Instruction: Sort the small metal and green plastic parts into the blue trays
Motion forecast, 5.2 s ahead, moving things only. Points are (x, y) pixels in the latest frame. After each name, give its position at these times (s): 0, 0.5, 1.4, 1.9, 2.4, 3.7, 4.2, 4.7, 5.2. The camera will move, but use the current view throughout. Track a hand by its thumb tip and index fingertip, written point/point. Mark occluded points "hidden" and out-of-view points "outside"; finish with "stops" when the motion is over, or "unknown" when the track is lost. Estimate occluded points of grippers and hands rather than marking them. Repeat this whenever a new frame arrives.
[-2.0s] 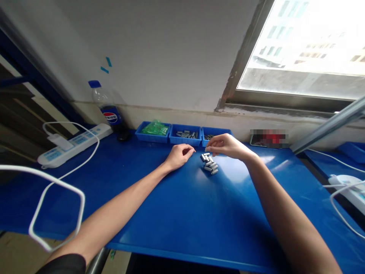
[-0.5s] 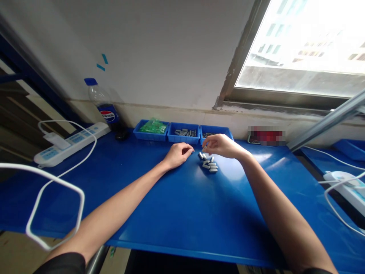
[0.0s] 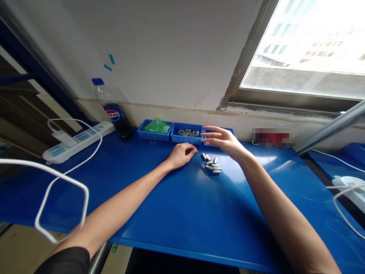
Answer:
left hand: (197, 150)/(197, 153) (197, 151)/(197, 154) (197, 151)/(198, 154) (197, 151)/(198, 154) (196, 152)/(198, 154) (209, 172)/(211, 161) (195, 158)/(199, 156) (201, 155)/(203, 150) (194, 127)/(192, 127)
right hand: (207, 140)/(203, 131) (210, 158)/(206, 154) (211, 146)/(209, 141) (206, 152)/(206, 150) (209, 158)/(204, 154) (222, 176)/(212, 160) (209, 162)/(206, 154) (209, 153)/(207, 152) (210, 151)/(209, 153)

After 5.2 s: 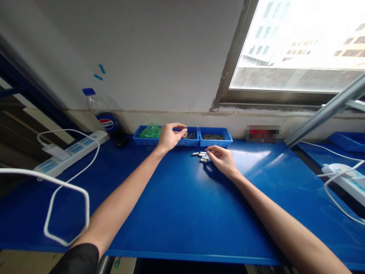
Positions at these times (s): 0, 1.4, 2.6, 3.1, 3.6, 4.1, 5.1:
small metal sleeve: hidden hidden (203, 155) (203, 155) (203, 155) (208, 152) (206, 148)
left hand: (189, 130)/(188, 129) (200, 144)/(198, 140) (201, 146)/(203, 145) (206, 152)/(207, 148) (193, 135)/(193, 133) (198, 142)/(201, 141) (206, 152)/(207, 148)

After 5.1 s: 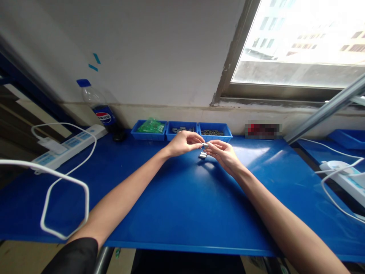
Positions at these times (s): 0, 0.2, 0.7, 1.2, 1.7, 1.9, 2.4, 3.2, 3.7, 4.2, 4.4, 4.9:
small metal sleeve: (202, 157) (202, 157) (202, 157) (202, 157) (202, 157) (202, 157) (201, 157) (205, 144) (203, 144) hidden hidden hidden
small metal sleeve: (203, 154) (203, 154) (204, 153) (208, 147) (206, 147) (205, 147) hidden hidden hidden hidden hidden hidden
left hand: (205, 147)/(205, 144) (201, 143)/(201, 139) (192, 132)/(194, 131) (200, 148)/(201, 147) (206, 151)/(207, 146) (205, 149)/(205, 147) (189, 131)/(189, 128) (204, 144)/(204, 142) (204, 145)/(202, 142) (186, 128)/(186, 127) (195, 144)/(193, 143) (195, 157)/(193, 157)
right hand: (209, 145)/(207, 145) (208, 144)/(206, 144) (206, 151)/(205, 150) (208, 147)/(209, 144) (209, 144)/(209, 142) (208, 145)/(209, 145) (201, 157)/(201, 156) (208, 147)/(208, 142) (206, 149)/(206, 144) (207, 147)/(208, 148) (209, 146)/(216, 155) (204, 154)/(215, 161)

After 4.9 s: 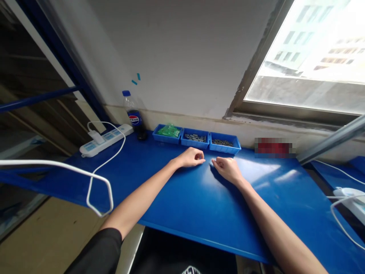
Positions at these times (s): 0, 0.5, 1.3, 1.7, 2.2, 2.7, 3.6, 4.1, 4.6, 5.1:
left hand: (205, 162)/(202, 162) (203, 159)/(202, 160) (188, 144)/(194, 140) (188, 145)/(193, 148) (195, 153)/(195, 151) (201, 156)/(201, 151) (198, 152)/(199, 150) (199, 153)/(198, 147) (202, 153)/(201, 150) (194, 148)/(197, 144)
right hand: (213, 161)/(222, 168) (209, 161)/(216, 169) (206, 150)/(208, 157) (207, 147)/(208, 150) (207, 150)/(211, 148) (207, 151)/(210, 154) (208, 150)/(207, 151) (204, 136)/(209, 133) (212, 146)/(210, 144) (208, 154)/(206, 153)

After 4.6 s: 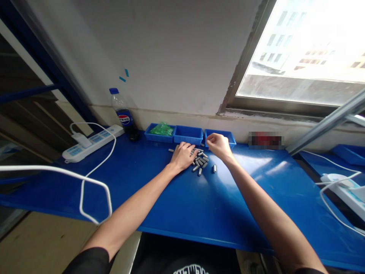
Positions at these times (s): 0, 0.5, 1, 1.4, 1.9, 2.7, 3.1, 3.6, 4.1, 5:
blue plastic tray: (221, 139) (221, 139) (221, 139) (221, 139) (221, 141) (185, 134) (177, 134) (184, 141) (193, 142) (206, 136)
left hand: (198, 150)/(197, 147) (190, 146)/(192, 142) (184, 144)/(186, 147) (184, 143)/(188, 146) (192, 147)/(194, 140) (185, 137)/(183, 132) (174, 133)/(174, 132) (188, 144)/(183, 134) (198, 151)/(192, 134) (204, 130)/(198, 120)
right hand: (207, 142)/(205, 141) (204, 151)/(202, 150) (204, 153)/(204, 149) (200, 148)/(201, 144) (218, 145)/(220, 144) (205, 146)/(205, 139) (190, 153)/(198, 151) (201, 152)/(203, 150) (201, 150)/(201, 149) (209, 144)/(207, 144)

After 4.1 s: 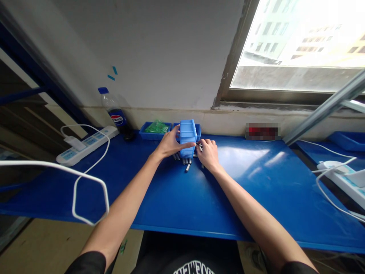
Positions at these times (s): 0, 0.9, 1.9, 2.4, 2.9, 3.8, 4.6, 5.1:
blue plastic tray: (188, 139) (200, 132) (217, 134) stops
blue plastic tray: (154, 132) (154, 132) (154, 132) (154, 132) (134, 126) (173, 133) (187, 138) (147, 134)
bunch of green plastic parts: (156, 128) (156, 128) (156, 128) (156, 128) (152, 121) hidden (194, 153) (179, 153)
left hand: (193, 147)/(187, 130) (197, 125)/(192, 116) (200, 148)/(197, 138) (165, 140)/(167, 144) (167, 142)/(166, 142) (186, 152)/(178, 119) (191, 150)/(186, 124) (157, 130)/(151, 125)
right hand: (198, 146)/(198, 145) (203, 140)/(202, 139) (216, 142)/(214, 135) (175, 137)/(171, 133) (161, 132)/(162, 131) (198, 130)/(183, 130) (207, 143)/(206, 141) (196, 137)/(192, 134)

